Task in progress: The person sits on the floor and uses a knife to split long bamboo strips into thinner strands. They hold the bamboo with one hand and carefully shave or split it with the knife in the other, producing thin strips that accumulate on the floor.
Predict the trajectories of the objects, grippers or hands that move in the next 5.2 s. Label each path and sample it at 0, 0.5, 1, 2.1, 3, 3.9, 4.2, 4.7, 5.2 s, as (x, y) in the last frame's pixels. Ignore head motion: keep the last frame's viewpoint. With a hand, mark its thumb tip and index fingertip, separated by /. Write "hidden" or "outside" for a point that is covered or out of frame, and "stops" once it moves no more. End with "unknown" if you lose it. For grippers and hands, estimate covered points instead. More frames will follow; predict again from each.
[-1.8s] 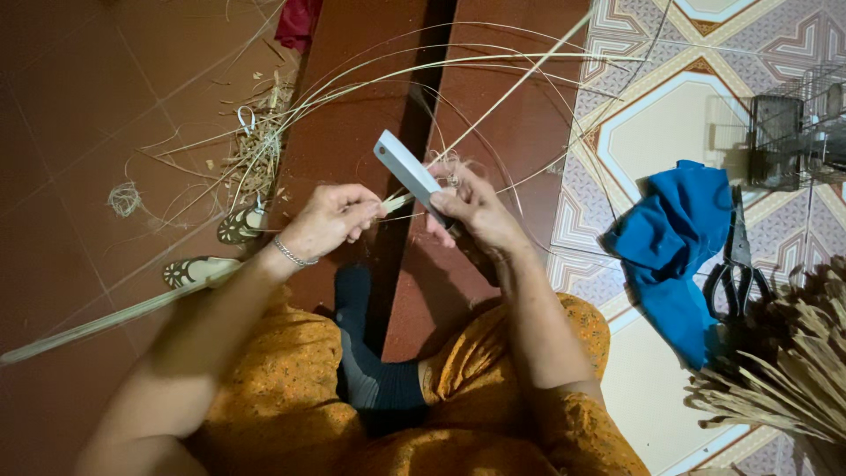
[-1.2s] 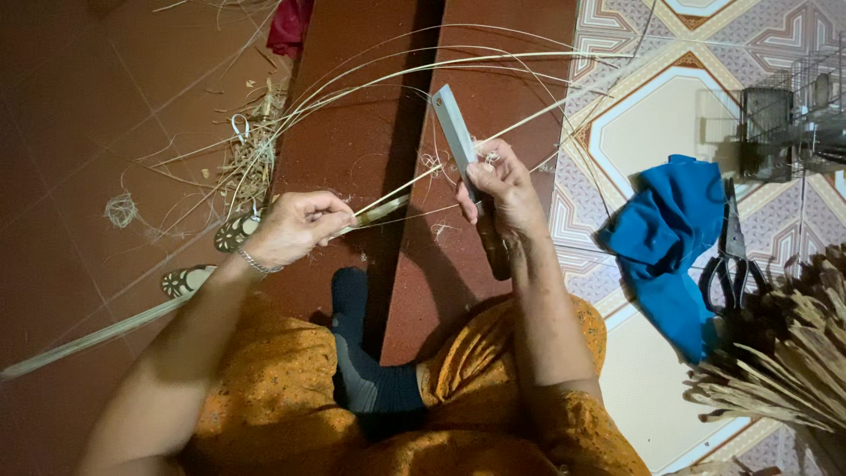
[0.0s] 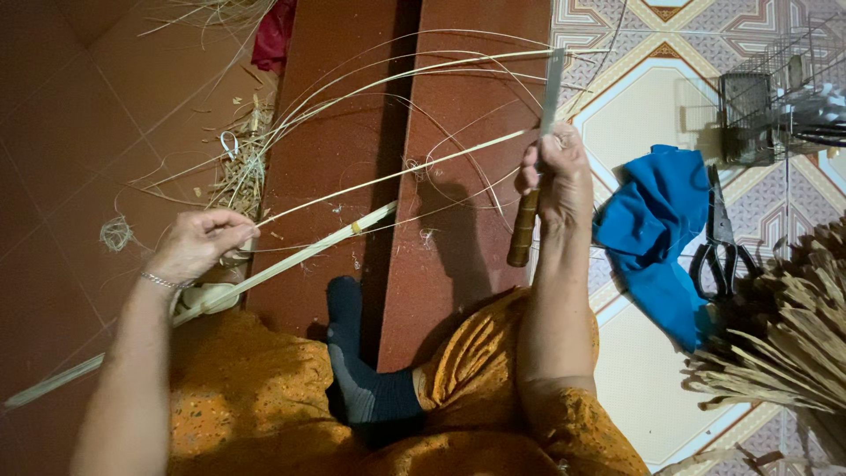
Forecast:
knife with wooden handle: (539, 159) (498, 168) (437, 186) (448, 180) (480, 172) (501, 166) (503, 166) (534, 161) (427, 197)
thin bamboo strip: (390, 176) (379, 107) (442, 135) (455, 147) (441, 171) (434, 177) (429, 182) (375, 150) (462, 128)
left hand: (250, 232)/(255, 231) (288, 216)/(288, 208) (341, 229)/(350, 222) (348, 229)/(358, 226) (341, 239)/(350, 238) (325, 245)/(334, 246) (315, 247)/(324, 249) (278, 233)/(284, 233) (356, 206)/(365, 199)
right hand: (546, 137)/(551, 131) (498, 146)/(490, 125) (428, 169)/(428, 157) (443, 164)/(448, 155) (476, 160)/(481, 155) (494, 149)/(497, 147) (502, 151)/(503, 145) (537, 141)/(532, 135) (416, 182)/(409, 168)

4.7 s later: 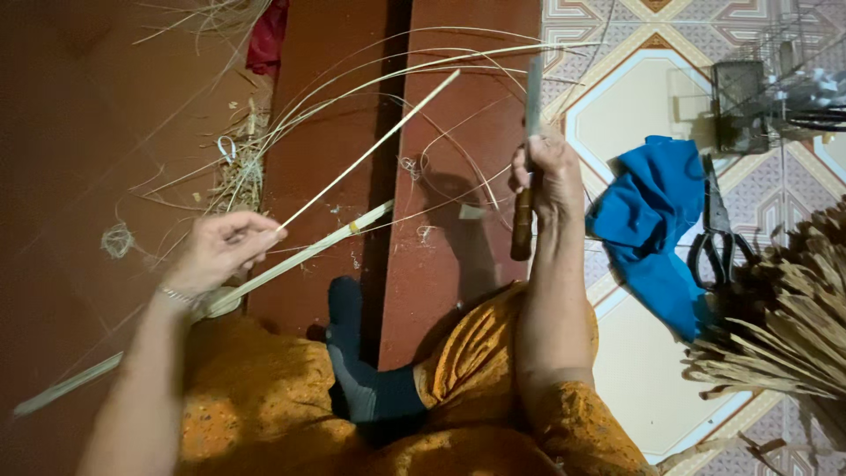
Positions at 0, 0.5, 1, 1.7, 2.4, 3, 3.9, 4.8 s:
knife with wooden handle: (529, 157) (421, 198) (531, 157) (411, 204) (426, 193) (402, 214) (441, 179) (404, 214)
thin bamboo strip: (369, 152) (454, 127) (426, 161) (433, 128) (438, 141) (436, 141) (418, 147) (436, 135)
left hand: (274, 238)/(280, 238) (351, 208)/(360, 202) (315, 236)/(324, 234) (349, 220)/(358, 218) (355, 223)/(360, 223) (355, 223)/(361, 222) (329, 224)/(335, 222) (354, 223)/(359, 229)
right hand: (531, 137)/(526, 132) (409, 183)/(402, 169) (545, 126)/(542, 92) (402, 186)/(398, 177) (415, 177)/(416, 172) (390, 198)/(385, 193) (433, 163)/(427, 154) (394, 206)/(389, 188)

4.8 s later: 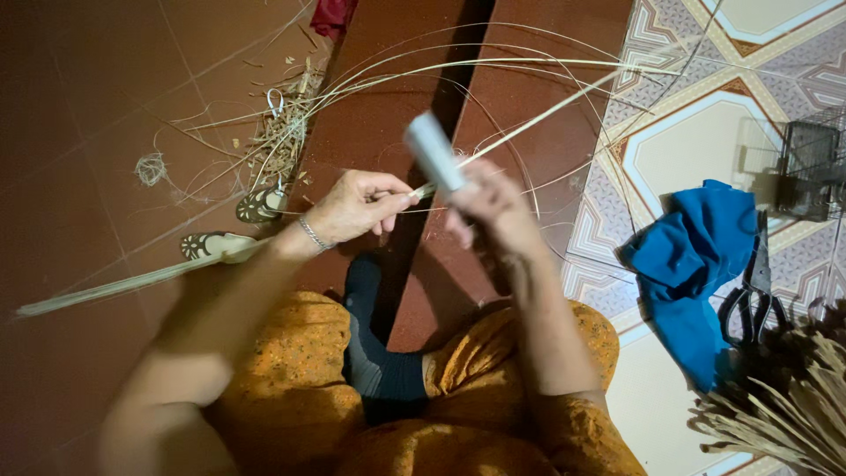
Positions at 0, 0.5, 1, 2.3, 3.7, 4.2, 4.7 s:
knife with wooden handle: (461, 204) (473, 195) (523, 168) (512, 171) (463, 189) (532, 170) (598, 168)
thin bamboo strip: (510, 134) (518, 147) (492, 153) (491, 152) (521, 129) (510, 156) (464, 160)
left hand: (405, 202)/(407, 209) (402, 206)/(410, 206) (355, 196)/(365, 197) (378, 204)/(384, 199) (402, 202)/(410, 195) (375, 201)/(384, 198) (318, 183)/(326, 180)
right hand: (455, 194)/(451, 175) (470, 182)/(468, 174) (528, 154)/(525, 145) (512, 159)/(509, 149) (462, 174)/(459, 175) (533, 153)/(534, 152) (612, 152)/(603, 136)

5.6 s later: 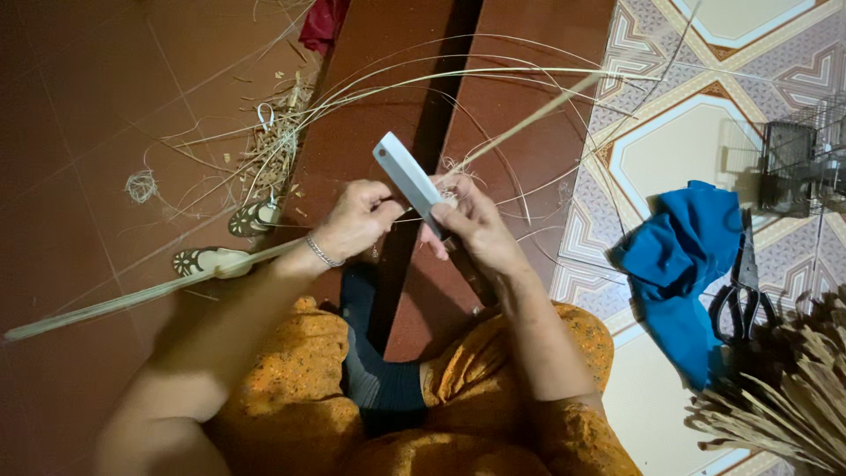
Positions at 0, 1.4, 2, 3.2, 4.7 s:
knife with wooden handle: (436, 219) (449, 223) (503, 195) (444, 234) (485, 207)
thin bamboo strip: (496, 141) (498, 156) (492, 163) (493, 180) (495, 170)
left hand: (402, 205)/(404, 211) (413, 204)/(412, 200) (394, 206)/(396, 202) (405, 207)/(403, 202) (382, 227)/(389, 234)
right hand: (434, 205)/(427, 188) (446, 206)/(443, 191) (505, 176)/(503, 163) (436, 217)/(426, 195) (488, 194)/(482, 180)

